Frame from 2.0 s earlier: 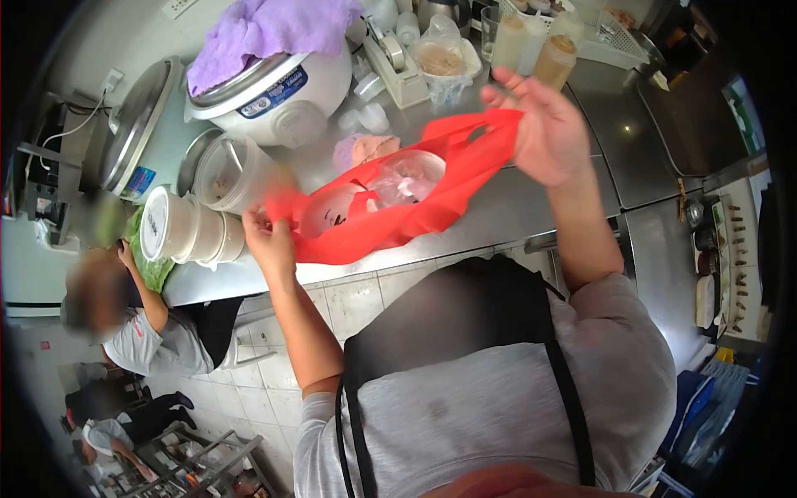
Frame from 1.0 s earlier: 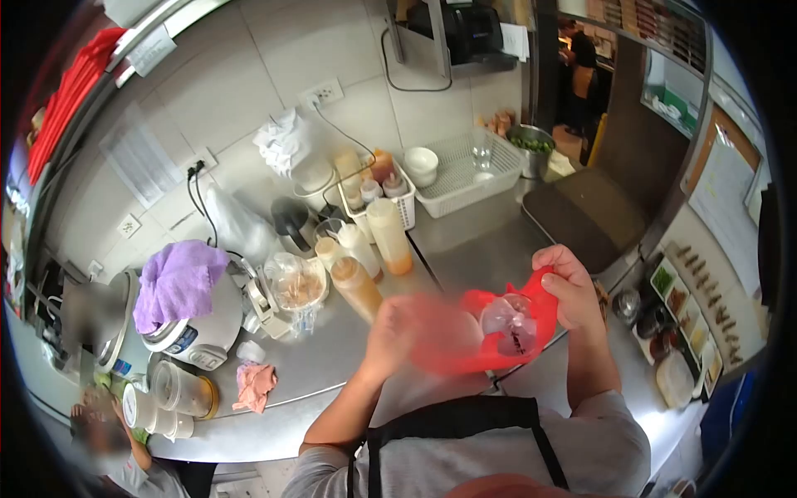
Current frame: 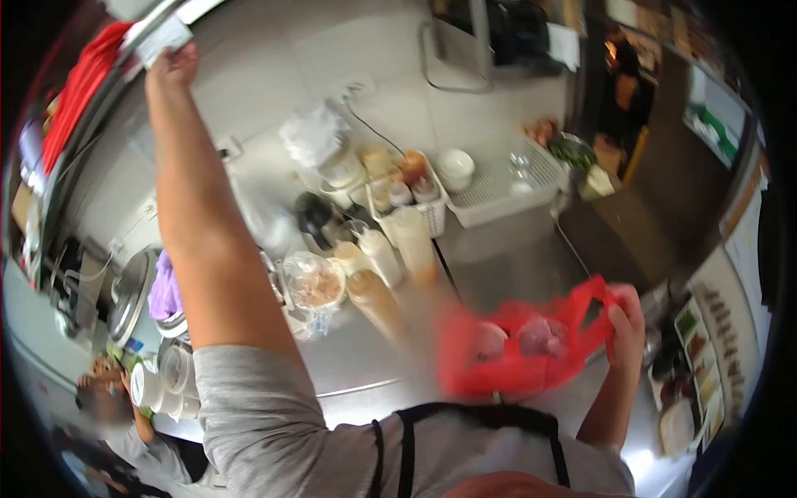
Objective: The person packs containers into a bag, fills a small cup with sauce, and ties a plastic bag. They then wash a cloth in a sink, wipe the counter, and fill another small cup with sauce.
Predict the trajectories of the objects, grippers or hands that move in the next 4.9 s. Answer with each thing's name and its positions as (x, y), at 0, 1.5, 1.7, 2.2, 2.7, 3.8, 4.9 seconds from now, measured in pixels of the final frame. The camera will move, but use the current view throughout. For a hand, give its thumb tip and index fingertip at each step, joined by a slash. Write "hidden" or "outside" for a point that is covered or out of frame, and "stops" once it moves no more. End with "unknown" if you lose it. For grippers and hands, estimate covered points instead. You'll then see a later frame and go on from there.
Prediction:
red bag with food containers: (521, 349) (520, 339) (524, 341) (607, 257) (627, 240) stops
wooden clothespin: hidden (627, 325) (627, 325) (627, 325) (627, 325) (728, 370) hidden
left hand: (162, 50)/(170, 43) (481, 371)/(485, 367) (485, 351)/(489, 336) (394, 352)/(394, 348) (410, 368)/(410, 366) (409, 358)/(405, 357) (411, 353)/(406, 353)
right hand: (611, 309)/(612, 295) (461, 383)/(467, 367) (497, 341)/(498, 339) (654, 190)/(652, 196) (658, 262)/(668, 256) (731, 380)/(729, 380) unknown

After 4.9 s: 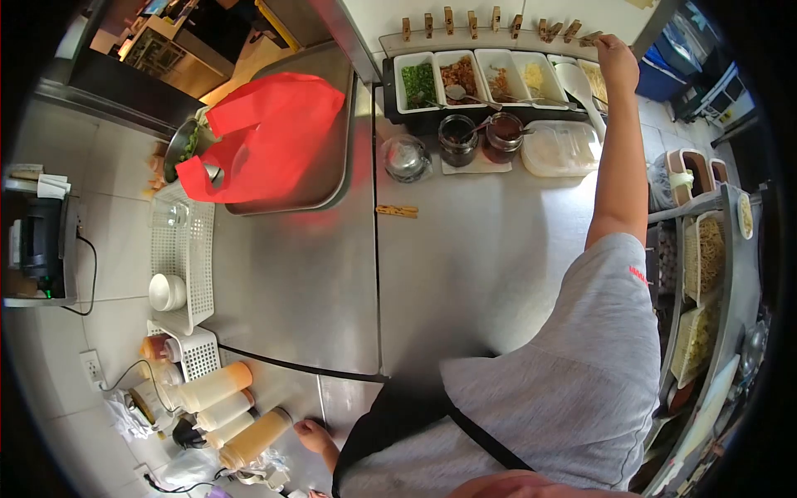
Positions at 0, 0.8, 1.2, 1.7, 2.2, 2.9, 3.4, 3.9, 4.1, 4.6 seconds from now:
pink cloth: outside outside outside outside outside outside (306, 466) stops
squeeze bottle of brown sauce: (255, 437) (255, 437) (255, 437) (255, 437) (239, 433) stops
wooden clothespin: (590, 40) (612, 52) hidden hidden hidden hidden hidden hidden hidden hidden
wooden clothespin: (397, 212) (394, 212) (370, 58) hidden hidden hidden hidden hidden hidden hidden
left hand: (305, 420)/(306, 423) (307, 422)/(308, 424) (305, 422)/(306, 424) (306, 423)/(303, 426) (258, 424)/(248, 439) outside (312, 469)/(295, 471) (229, 497)/(219, 486) (132, 483)/(122, 473) unknown
right hand: (597, 38)/(601, 36) (408, 223)/(412, 203) (379, 50)/(385, 43) (377, 22)/(382, 10) (340, 337)/(333, 331) (337, 347)/(335, 343) (332, 382)/(330, 379) (318, 376)/(317, 373) (298, 355)/(302, 351) (278, 335)/(291, 327)

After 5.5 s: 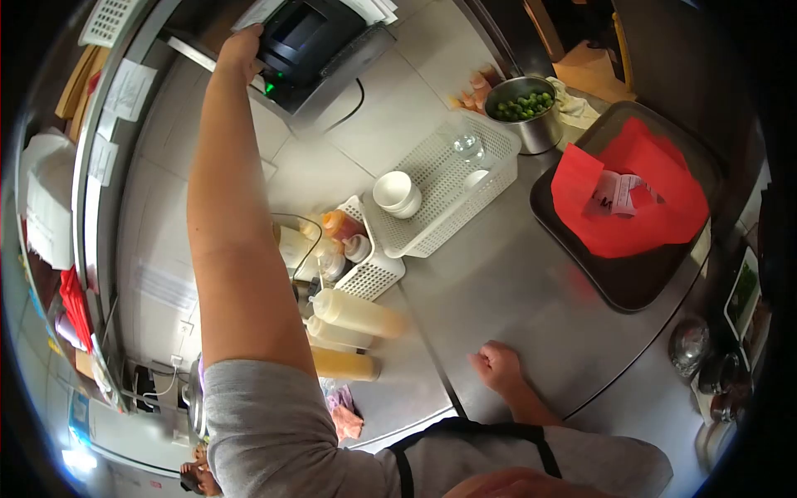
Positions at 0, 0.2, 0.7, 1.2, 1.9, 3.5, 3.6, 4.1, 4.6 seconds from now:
white printed receipt: (255, 14) (250, 14) (236, 16) (153, 389) (270, 482) (263, 464) (262, 464) (242, 456) hidden
left hand: (262, 20)/(266, 24) (254, 19)/(267, 21) (228, 30)/(236, 19) (163, 420)/(161, 395) outside/(262, 491) (262, 471)/(271, 461) (261, 471)/(270, 461) (249, 470)/(256, 458) outside
right hand: (472, 358)/(484, 363) (469, 358)/(482, 362) (469, 359)/(484, 362) (472, 352)/(485, 354) (282, 476)/(282, 468) (114, 199)/(102, 184) (127, 191)/(121, 172) (233, 396)/(235, 395) (315, 446)/(311, 431)

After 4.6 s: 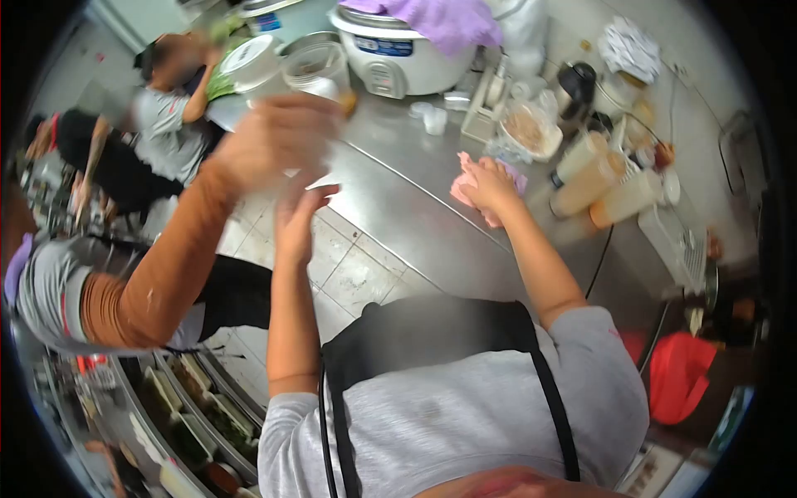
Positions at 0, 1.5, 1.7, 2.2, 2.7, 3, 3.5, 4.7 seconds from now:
pink cloth: (476, 190) (533, 218) (482, 191) (566, 361) outside outside (307, 495) outside
small purple cloth: (512, 177) hidden (505, 194) hidden hidden hidden hidden outside
left hand: (313, 188)/(317, 169) (383, 245)/(380, 217) (386, 221)/(387, 208) (428, 214)/(432, 193) (446, 283)/(460, 261) (458, 468)/(481, 464) outside/(489, 491) outside
right hand: (462, 188)/(469, 169) (518, 216)/(516, 198) (471, 198)/(475, 193) (559, 368)/(557, 373) outside outside outside outside

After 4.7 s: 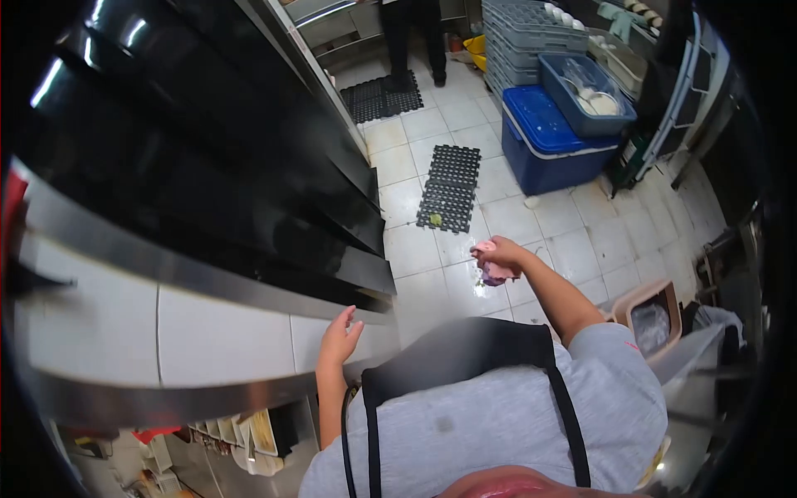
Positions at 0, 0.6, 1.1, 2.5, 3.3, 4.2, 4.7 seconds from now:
pink cloth: (493, 261) (518, 185) (463, 76) (284, 18) hidden (285, 13) (337, 9)
small purple cloth: (492, 279) hidden hidden (288, 10) hidden hidden (328, 1)
left hand: (360, 323)/(351, 307) (340, 123)/(336, 118) (338, 70)/(333, 71) (282, 16)/(283, 18) (249, 45)/(247, 47) (282, 9)/(285, 11) (337, 5)/(337, 9)
right hand: (480, 259)/(482, 252) (509, 171)/(516, 176) (454, 71)/(461, 76) (302, 15)/(299, 14) (315, 21)/(316, 19) outside outside

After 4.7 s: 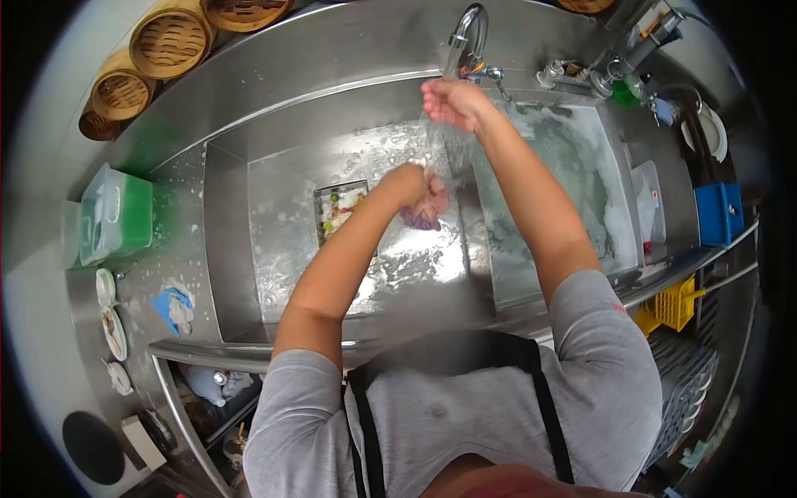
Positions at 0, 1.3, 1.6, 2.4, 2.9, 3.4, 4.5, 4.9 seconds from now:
pink cloth: (431, 197) (434, 112) (448, 106) (439, 113) (411, 96) (442, 113) (440, 119) (454, 95)
small purple cloth: (420, 219) (446, 180) stops
left hand: (435, 171)/(426, 180) (442, 95)/(452, 95) (426, 87)/(455, 91) (443, 69)/(450, 72) (413, 76)/(431, 87) (442, 73)/(459, 80) (436, 76)/(450, 87) (438, 126)/(436, 130)
right hand: (431, 80)/(422, 88) (432, 99)/(430, 93) (395, 126)/(404, 118) (431, 64)/(434, 76) (423, 78)/(426, 87) (425, 58)/(430, 68) (441, 83)/(445, 88) (454, 44)/(468, 56)

